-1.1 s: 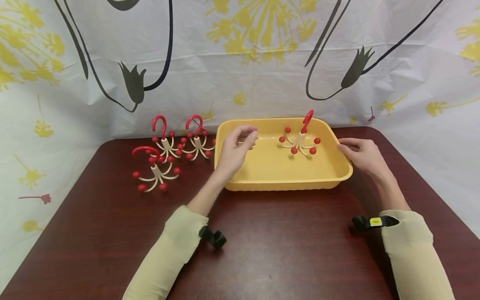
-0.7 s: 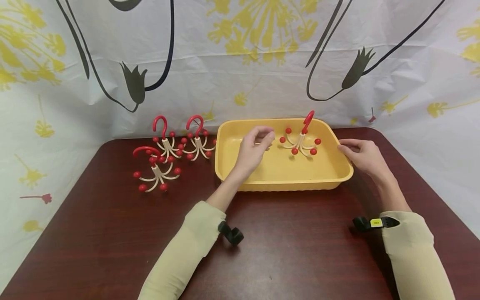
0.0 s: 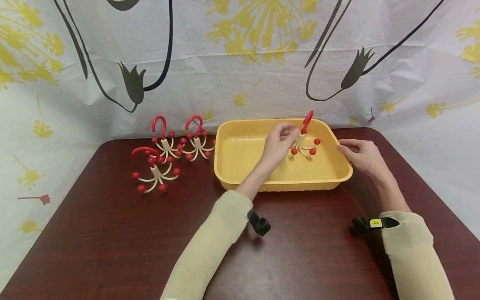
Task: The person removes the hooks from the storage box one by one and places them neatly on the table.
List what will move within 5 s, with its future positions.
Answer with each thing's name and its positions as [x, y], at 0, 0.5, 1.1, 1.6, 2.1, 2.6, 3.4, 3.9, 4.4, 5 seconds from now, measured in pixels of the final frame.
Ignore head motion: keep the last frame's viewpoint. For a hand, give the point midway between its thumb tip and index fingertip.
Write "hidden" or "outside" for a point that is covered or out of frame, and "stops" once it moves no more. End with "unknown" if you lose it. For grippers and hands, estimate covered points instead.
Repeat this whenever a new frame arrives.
red and cream multi-prong hook hanger: [302, 137] [303, 138] [298, 142] [300, 147] [295, 138] [278, 133] [234, 132] [212, 139] [198, 146] [194, 157]
left hand: [302, 128] [308, 124] [309, 121] [315, 124] [307, 114] [288, 108] [238, 106] [215, 114] [198, 122] [190, 133]

